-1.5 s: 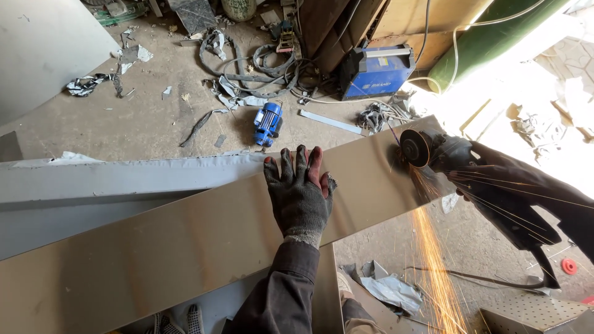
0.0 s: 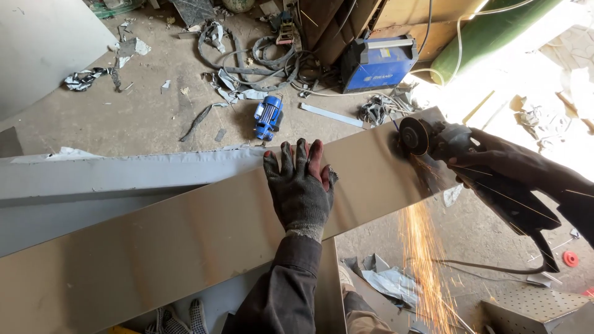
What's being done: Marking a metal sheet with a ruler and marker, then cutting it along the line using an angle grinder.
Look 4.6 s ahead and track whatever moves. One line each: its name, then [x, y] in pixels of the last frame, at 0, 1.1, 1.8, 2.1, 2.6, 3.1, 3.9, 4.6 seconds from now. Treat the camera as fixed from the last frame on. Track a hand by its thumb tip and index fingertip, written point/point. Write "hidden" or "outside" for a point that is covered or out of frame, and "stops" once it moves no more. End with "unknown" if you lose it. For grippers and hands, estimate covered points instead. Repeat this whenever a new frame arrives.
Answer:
long steel sheet with folded edges: [218, 229] [219, 228] [217, 226] [217, 230] [240, 219] [305, 212] [288, 237] [268, 248]
corded angle grinder: [478, 169] [472, 159] [468, 148] [472, 145] [580, 186] outside [583, 227] outside
left hand: [325, 167]/[318, 142] [324, 167]/[318, 140] [324, 167]/[319, 140] [327, 167]/[324, 139] [382, 163]/[359, 152] [413, 174]/[391, 172] [398, 180]/[386, 152] [406, 185]/[395, 161]
right hand: [453, 161]/[450, 146] [452, 152]/[439, 130] [447, 138]/[435, 115] [445, 137]/[443, 128] [572, 172]/[529, 146] outside [561, 233]/[547, 156] [576, 228]/[561, 154]

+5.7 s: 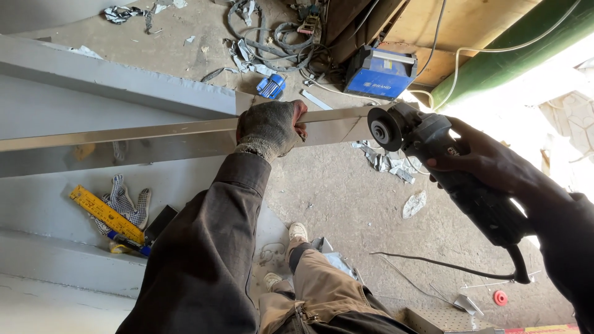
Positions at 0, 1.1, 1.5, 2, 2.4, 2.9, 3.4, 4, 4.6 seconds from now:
long steel sheet with folded edges: [190, 137] [190, 141] [188, 141] [172, 143] [162, 145] [157, 142] [146, 146] [123, 167] [191, 164]
corded angle grinder: [453, 172] [448, 167] [446, 166] [441, 167] [437, 159] [432, 163] [431, 162] [407, 184] [420, 257]
left hand: [297, 129]/[304, 120] [302, 132]/[304, 125] [296, 133]/[303, 131] [299, 133]/[301, 130] [299, 134]/[304, 132] [300, 135]/[305, 125] [302, 139]/[298, 132] [291, 165]/[287, 166] [310, 184]/[306, 188]
right hand: [436, 165]/[426, 126] [426, 162]/[417, 128] [424, 160]/[413, 127] [418, 158]/[408, 126] [419, 148]/[400, 119] [407, 153]/[399, 124] [406, 151]/[401, 120] [398, 170]/[385, 142] [403, 246]/[407, 206]

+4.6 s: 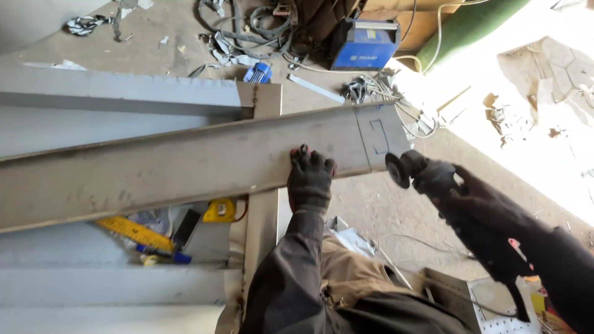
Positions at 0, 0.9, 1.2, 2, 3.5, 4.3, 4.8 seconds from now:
long steel sheet with folded edges: [209, 164] [207, 166] [183, 167] [209, 167] [214, 166] [223, 163] [221, 164]
corded angle grinder: [459, 212] [422, 208] [435, 219] [398, 138] [400, 158] [419, 186] [416, 185]
left hand: [331, 165]/[327, 169] [324, 170]/[324, 168] [325, 167]/[325, 167] [321, 195]/[321, 153] [313, 194]/[319, 156] stops
right hand: [442, 204]/[435, 167] [398, 198]/[403, 172] [417, 207]/[419, 183] [389, 152]/[396, 107] [401, 174]/[396, 131] [416, 204]/[421, 157] [414, 197]/[415, 156]

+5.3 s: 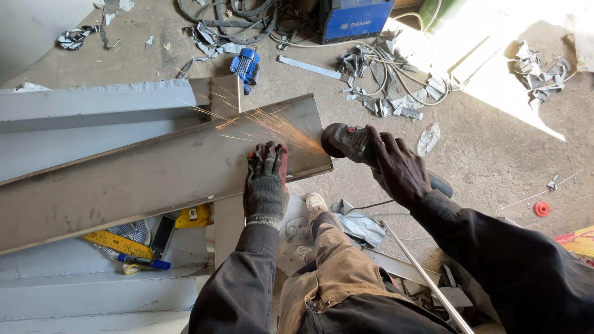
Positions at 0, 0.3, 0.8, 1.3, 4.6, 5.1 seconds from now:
long steel sheet with folded edges: [172, 171] [169, 172] [168, 171] [164, 170] [139, 170] [250, 136]
corded angle grinder: [376, 156] [369, 139] [389, 159] [364, 135] [495, 171] [503, 219]
left hand: [283, 188]/[282, 148] [284, 188]/[282, 147] [284, 187]/[283, 147] [283, 186]/[281, 149] [226, 128]/[210, 83] [346, 133]/[363, 95]
right hand: [378, 169]/[370, 125] [372, 157]/[364, 107] [384, 181]/[396, 131] [361, 158]/[371, 106] [456, 173]/[498, 147] [486, 210]/[501, 183]

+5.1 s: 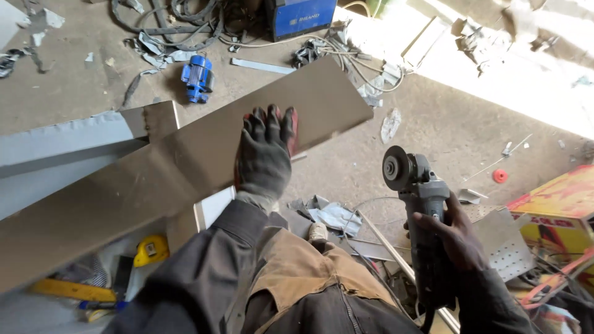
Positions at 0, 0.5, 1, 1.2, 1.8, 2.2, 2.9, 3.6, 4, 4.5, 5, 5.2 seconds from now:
long steel sheet with folded edges: [181, 170] [144, 165] [134, 157] [132, 160] [140, 162] [139, 163] [129, 163] [129, 169] [126, 172] [129, 176] [123, 179] [103, 184]
corded angle grinder: [425, 223] [398, 181] [393, 169] [393, 165] [403, 165] [397, 160] [390, 157] [381, 159] [386, 159] [390, 170] [387, 176] [382, 191]
left hand: [283, 150]/[291, 112] [257, 126]/[274, 85] [249, 123]/[269, 82] [248, 123]/[268, 83] [251, 125]/[268, 85] [251, 126]/[266, 84] [250, 125]/[262, 85] [248, 127]/[260, 88] [244, 130]/[259, 93] [248, 136]/[263, 94] [241, 142]/[260, 105] [233, 132]/[243, 109]
right hand: [408, 218]/[424, 186] [385, 166]/[392, 141] [377, 150]/[395, 119] [377, 148]/[395, 114] [379, 150]/[399, 109] [378, 146]/[395, 109] [363, 143]/[380, 107] [357, 144]/[374, 111] [356, 147]/[378, 110] [365, 160]/[381, 121] [364, 168]/[377, 133] [362, 178]/[373, 149]

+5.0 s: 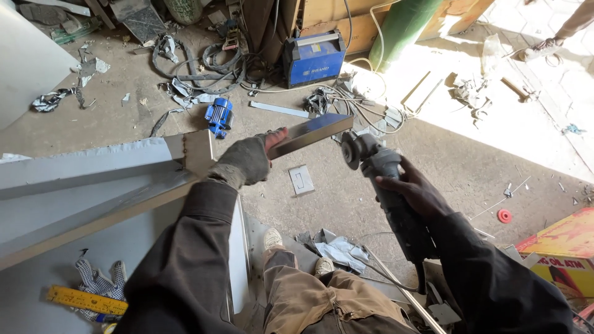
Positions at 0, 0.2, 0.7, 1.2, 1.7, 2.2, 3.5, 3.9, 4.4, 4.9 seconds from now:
long steel sheet with folded edges: [172, 186] [157, 188] [186, 178] [185, 175] [189, 173] [190, 175] [186, 177] [183, 182] [186, 195] [181, 225]
corded angle grinder: [394, 191] [389, 205] [390, 208] [375, 190] [377, 192] [378, 192] [377, 189] [375, 188] [387, 194] [391, 203]
left hand: [270, 160]/[286, 132] [264, 152]/[272, 135] [266, 143]/[265, 146] [268, 139]/[264, 146] [263, 146]/[263, 146] [265, 142]/[264, 144] [259, 146]/[261, 143] [257, 154]/[259, 150] [261, 171]/[261, 166] [264, 203]/[264, 187]
right hand: [374, 183]/[384, 157] [372, 192]/[380, 171] [372, 192]/[386, 177] [359, 187]/[385, 156] [363, 189]/[387, 156] [363, 190]/[386, 156] [361, 189]/[384, 154] [360, 189]/[381, 152] [373, 202]/[389, 161] [380, 219]/[382, 174]

